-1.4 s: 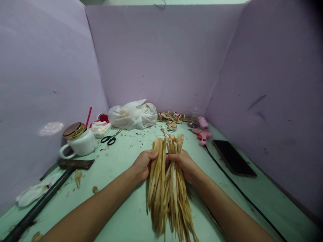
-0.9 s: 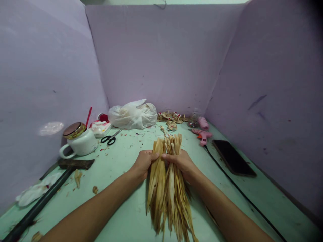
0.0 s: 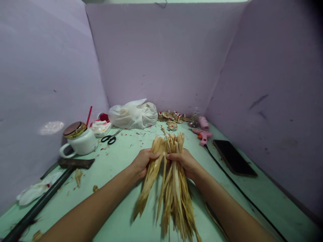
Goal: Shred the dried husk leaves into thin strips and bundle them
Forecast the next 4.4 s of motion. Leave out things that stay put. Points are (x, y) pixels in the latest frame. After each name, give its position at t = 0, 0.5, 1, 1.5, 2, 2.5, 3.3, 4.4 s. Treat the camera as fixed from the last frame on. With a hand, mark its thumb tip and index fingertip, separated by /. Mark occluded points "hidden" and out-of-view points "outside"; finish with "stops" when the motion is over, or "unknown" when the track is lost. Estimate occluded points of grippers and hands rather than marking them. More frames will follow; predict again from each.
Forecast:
left hand: (162, 156)/(164, 154) (154, 148)/(163, 151) (162, 157)/(160, 153) (160, 156)/(158, 153) (164, 160)/(161, 155) (165, 157)/(161, 158) (164, 158)/(160, 158) (163, 160)/(160, 162)
right hand: (167, 157)/(168, 156) (169, 158)/(170, 157) (165, 157)/(168, 156) (167, 156)/(170, 156) (163, 155)/(164, 151) (166, 158)/(167, 156) (163, 160)/(161, 156) (165, 163)/(159, 157)

